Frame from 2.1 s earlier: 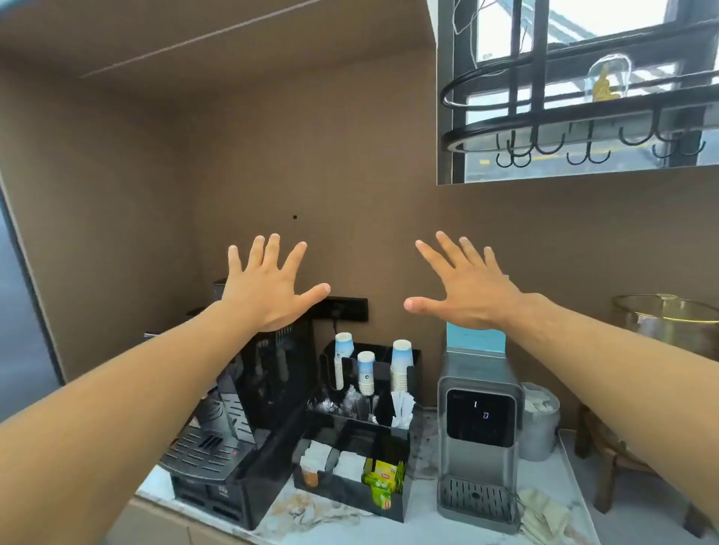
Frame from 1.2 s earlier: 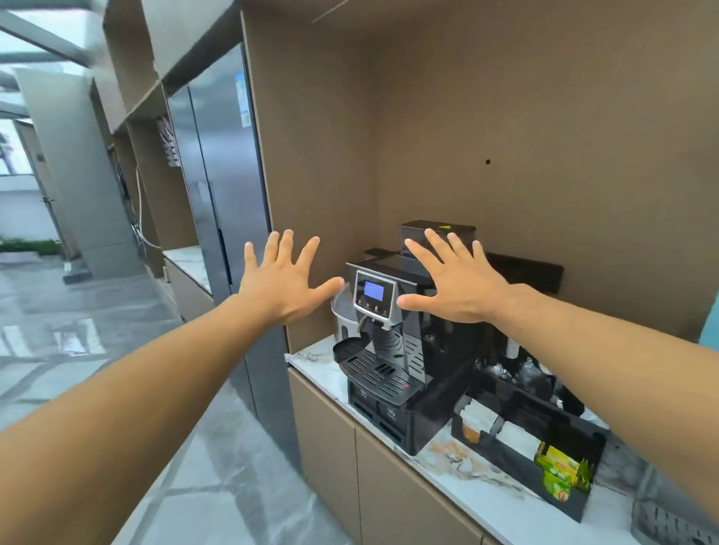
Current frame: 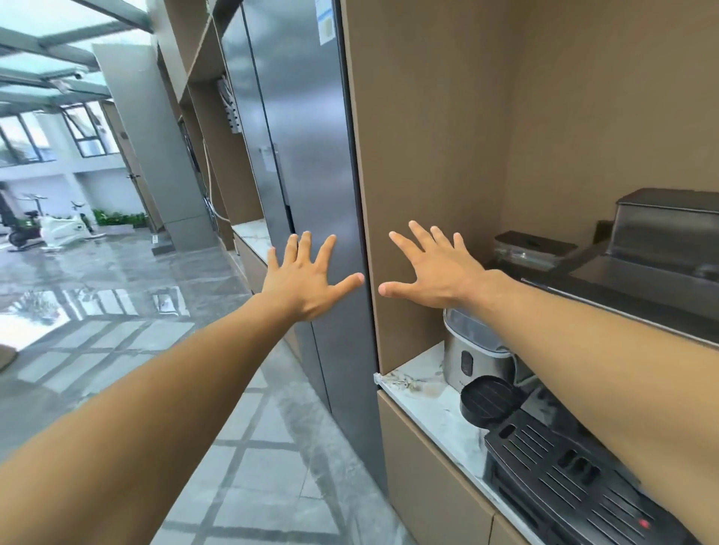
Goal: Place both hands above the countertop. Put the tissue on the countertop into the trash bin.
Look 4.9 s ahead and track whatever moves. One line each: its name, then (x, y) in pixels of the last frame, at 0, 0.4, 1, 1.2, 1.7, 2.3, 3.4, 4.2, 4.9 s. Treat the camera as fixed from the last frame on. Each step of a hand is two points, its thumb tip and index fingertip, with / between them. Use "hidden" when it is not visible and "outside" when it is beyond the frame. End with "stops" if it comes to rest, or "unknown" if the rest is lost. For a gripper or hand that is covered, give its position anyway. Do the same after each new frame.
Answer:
small crumpled white tissue: hidden hidden (438, 405) (438, 405) (438, 405) (438, 405) (441, 413) (430, 416) (477, 526)
crumpled white tissue: hidden hidden (465, 427) (465, 427) (465, 427) (465, 427) (453, 435) (435, 444) outside
left hand: (361, 273)/(332, 233) (370, 259)/(353, 227) (377, 312)/(391, 280) (380, 336)/(396, 306) (387, 366)/(401, 341) (418, 405)/(433, 385) (422, 401)/(438, 407) (425, 400)/(435, 411) (469, 511)/(478, 520)
right hand: (382, 287)/(394, 231) (385, 275)/(401, 232) (389, 316)/(424, 289) (388, 340)/(426, 315) (385, 384)/(416, 361) (425, 423)/(453, 410) (457, 430)/(466, 438) (452, 446)/(453, 443) outside

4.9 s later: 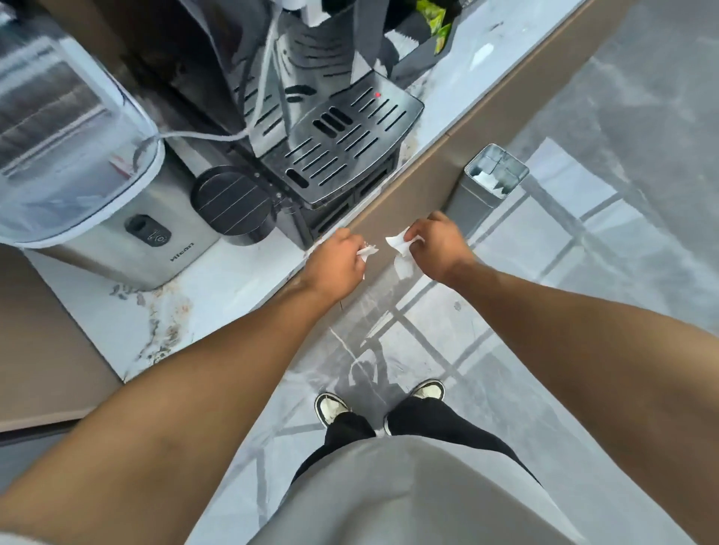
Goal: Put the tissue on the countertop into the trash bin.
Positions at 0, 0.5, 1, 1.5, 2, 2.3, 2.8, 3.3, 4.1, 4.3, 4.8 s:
small crumpled white tissue: (366, 252) (482, 213) (536, 171) (548, 112) (536, 113) (532, 132) (508, 162) (497, 172) hidden hidden hidden
crumpled white tissue: (401, 248) (542, 210) (591, 180) (598, 130) (565, 118) (565, 130) (520, 161) (506, 174) hidden hidden hidden
left hand: (357, 256)/(360, 251) (475, 213)/(475, 213) (530, 168)/(530, 170) (543, 109)/(545, 110) (534, 114)/(534, 114) (530, 132)/(526, 132) (503, 160)/(502, 161) (492, 167)/(492, 168) (493, 152)/(489, 150) (502, 143)/(496, 141) (533, 106)/(521, 108)
right hand: (422, 241)/(408, 241) (553, 203)/(550, 202) (607, 174)/(599, 172) (619, 120)/(606, 124) (582, 116)/(573, 119) (575, 126)/(567, 126) (527, 154)/(520, 158) (511, 166)/(505, 169) (515, 150)/(509, 148) (522, 138)/(517, 136) (548, 102)/(539, 101)

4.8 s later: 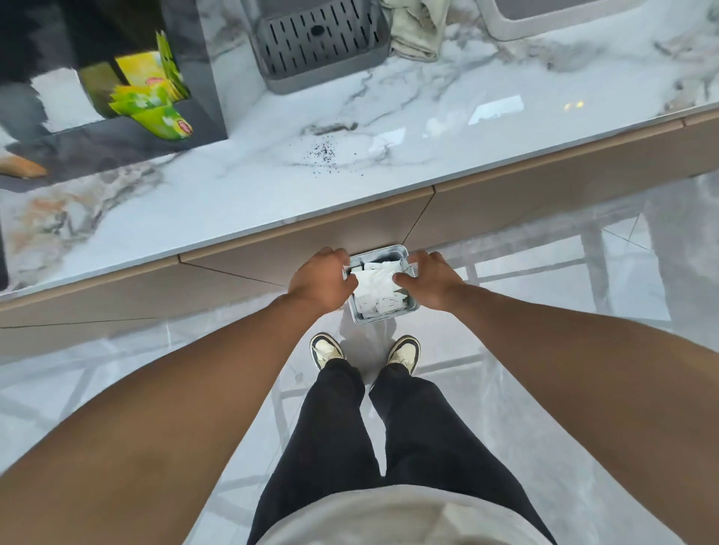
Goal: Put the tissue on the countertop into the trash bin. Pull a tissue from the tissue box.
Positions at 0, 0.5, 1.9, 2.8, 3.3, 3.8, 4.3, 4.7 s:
left hand: (353, 275)/(348, 263) (348, 201)/(340, 185) outside outside outside outside outside outside/(717, 1)
right hand: (396, 275)/(408, 258) (410, 198)/(428, 180) outside outside outside outside outside outside

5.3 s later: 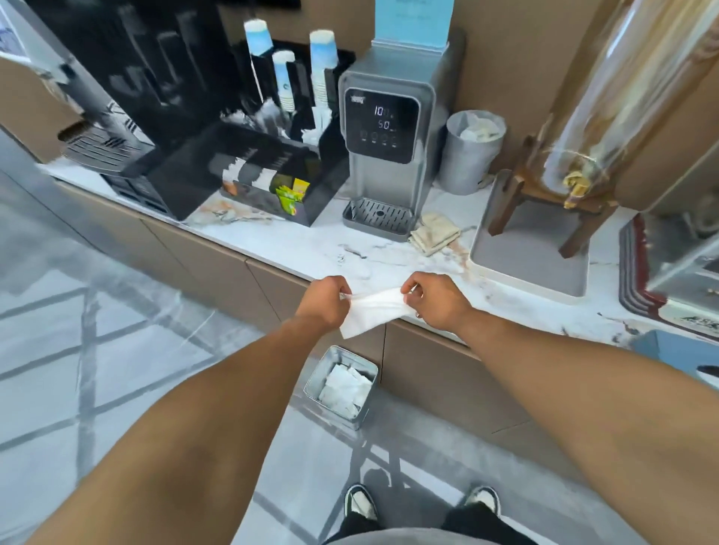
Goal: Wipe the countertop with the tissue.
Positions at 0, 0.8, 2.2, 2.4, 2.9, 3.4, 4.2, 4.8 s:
flat white tissue sheet: (374, 310) (354, 240) (348, 244) (346, 246) (322, 282) (344, 257) (332, 253) (366, 252)
left hand: (339, 298)/(345, 298) (324, 227)/(330, 227) (304, 235)/(299, 239) stops
right hand: (407, 294)/(403, 295) (377, 237)/(374, 238) (354, 235)/(360, 236) (354, 235)/(353, 234) (330, 271)/(324, 269) (355, 250)/(349, 247) (329, 252)/(320, 250) (366, 259)/(357, 254)

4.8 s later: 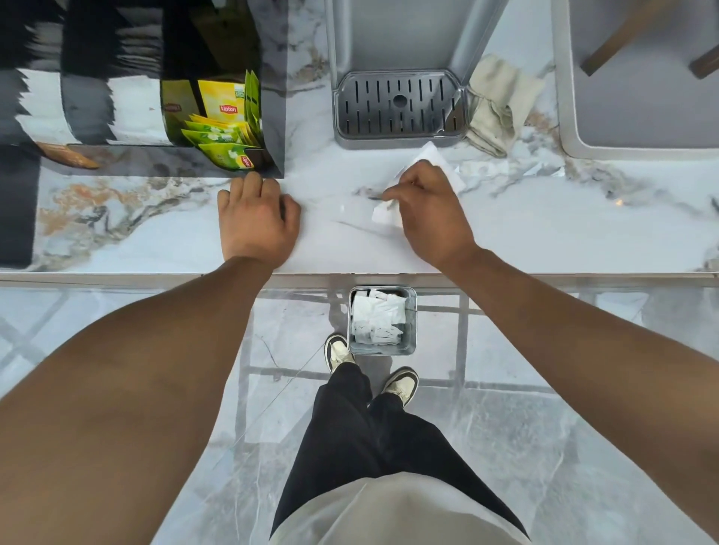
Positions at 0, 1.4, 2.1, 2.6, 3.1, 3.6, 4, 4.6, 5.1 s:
flat white tissue sheet: (409, 191) (429, 202) (396, 181) (347, 196) (423, 218) (395, 259) (367, 243) (360, 235) (363, 250)
left hand: (279, 196)/(268, 206) (279, 196)/(268, 206) (279, 197)/(268, 205) (278, 197)/(268, 202) (277, 197)/(267, 203) (278, 196)/(267, 202) (280, 196)/(268, 200) (345, 222)/(328, 203) (329, 240)/(325, 234)
right hand: (416, 206)/(394, 201) (462, 198)/(439, 187) (420, 178)/(402, 163) (356, 212)/(324, 193) (447, 209)/(428, 196) (391, 268)/(375, 258) (385, 231)/(373, 219) (393, 214)/(384, 191) (393, 236)/(400, 229)

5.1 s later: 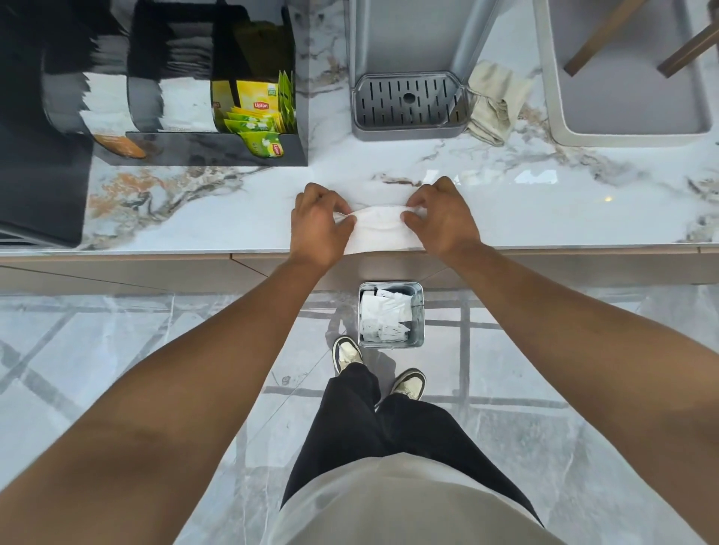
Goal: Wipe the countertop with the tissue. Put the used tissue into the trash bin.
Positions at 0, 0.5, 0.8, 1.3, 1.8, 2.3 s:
flat white tissue sheet: (380, 228) (396, 243) (412, 272) (421, 309) (403, 324) (395, 317)
left hand: (349, 219)/(346, 214) (351, 226)/(351, 226) (354, 250)/(348, 269) (381, 302)/(372, 307) (377, 314)/(371, 321) (375, 307)/(369, 311)
right hand: (406, 215)/(412, 210) (438, 227)/(438, 215) (459, 250)/(469, 255) (465, 301)/(469, 292) (427, 317)/(434, 320) (415, 309)/(419, 313)

